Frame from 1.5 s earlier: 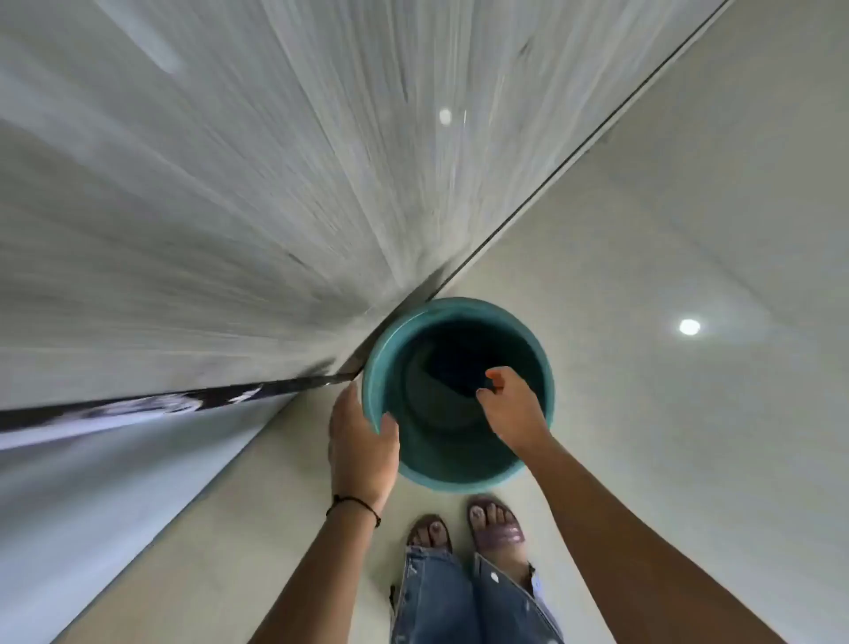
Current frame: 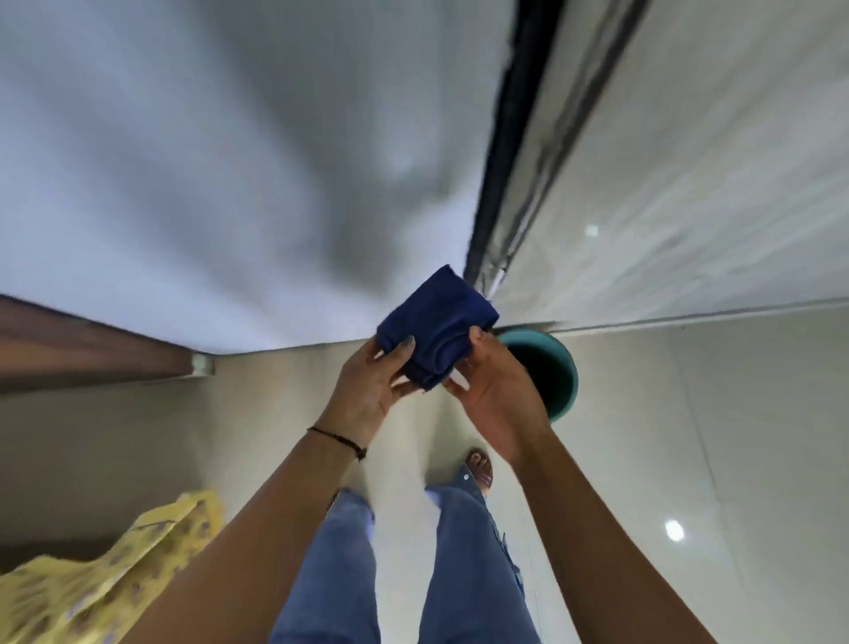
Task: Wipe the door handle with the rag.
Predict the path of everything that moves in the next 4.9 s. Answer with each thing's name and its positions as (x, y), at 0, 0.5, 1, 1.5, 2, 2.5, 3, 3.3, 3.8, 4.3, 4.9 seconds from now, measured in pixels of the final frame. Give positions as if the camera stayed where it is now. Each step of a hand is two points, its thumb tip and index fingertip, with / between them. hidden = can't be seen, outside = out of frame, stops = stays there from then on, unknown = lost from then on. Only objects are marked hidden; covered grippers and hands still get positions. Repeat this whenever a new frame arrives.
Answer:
dark blue rag: (436, 325) outside outside outside outside outside outside outside outside outside outside
left hand: (415, 347)/(419, 332) outside outside outside outside outside outside outside outside outside outside
right hand: (456, 339)/(446, 322) outside outside outside outside outside outside outside outside outside outside

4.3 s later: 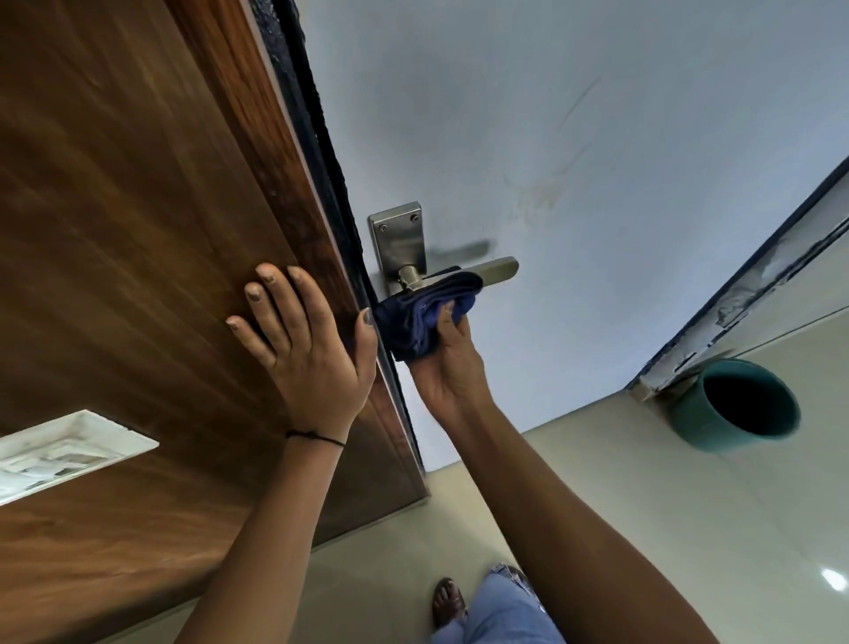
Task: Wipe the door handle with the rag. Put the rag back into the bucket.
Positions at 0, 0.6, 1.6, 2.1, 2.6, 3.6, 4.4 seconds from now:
dark blue rag: (424, 313) (442, 306) (501, 273) (473, 282) (500, 279) (685, 345) outside
left hand: (358, 306)/(285, 269) (358, 306)/(285, 268) (359, 307)/(289, 268) (357, 306)/(290, 267) (358, 304)/(288, 266) (634, 297)/(602, 252) outside
right hand: (437, 304)/(428, 290) (456, 291)/(437, 283) (504, 282)/(532, 264) (482, 311)/(493, 270) (503, 307)/(532, 264) (716, 351)/(722, 361) outside

